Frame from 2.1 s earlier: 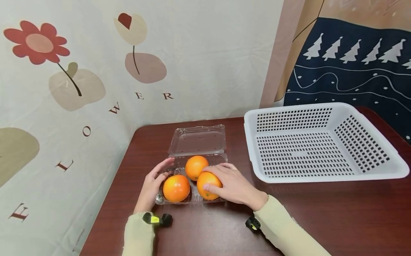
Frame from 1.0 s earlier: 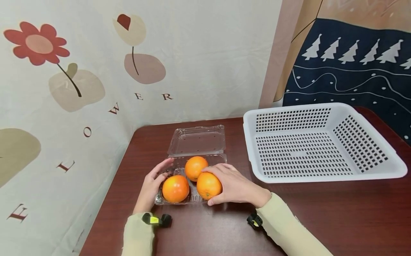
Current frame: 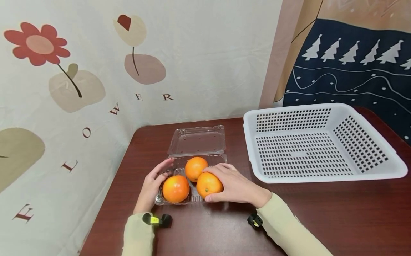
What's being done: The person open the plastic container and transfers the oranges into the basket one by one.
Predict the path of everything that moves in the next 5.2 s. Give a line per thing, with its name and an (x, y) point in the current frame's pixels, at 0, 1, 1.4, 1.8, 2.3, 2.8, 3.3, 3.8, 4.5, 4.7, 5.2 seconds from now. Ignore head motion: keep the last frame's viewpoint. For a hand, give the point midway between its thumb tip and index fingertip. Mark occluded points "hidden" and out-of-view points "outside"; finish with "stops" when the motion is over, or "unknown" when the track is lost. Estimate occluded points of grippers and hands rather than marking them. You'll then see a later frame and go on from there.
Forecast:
orange: (209, 186) (211, 185) (211, 180) (208, 181) (211, 178) (222, 167) (240, 155) (254, 147) (265, 142) (265, 144) (265, 146)
right hand: (198, 187) (201, 189) (200, 182) (197, 183) (199, 179) (211, 169) (230, 156) (245, 148) (257, 140) (255, 141) (255, 144)

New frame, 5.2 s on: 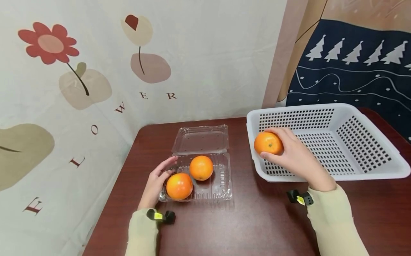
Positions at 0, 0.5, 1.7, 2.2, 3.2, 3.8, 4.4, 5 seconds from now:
orange: (268, 145) (271, 148) (274, 151) (273, 154) (275, 156) stops
right hand: (259, 143) (262, 144) (265, 145) (265, 149) (267, 152) (268, 153) (266, 156) (266, 156)

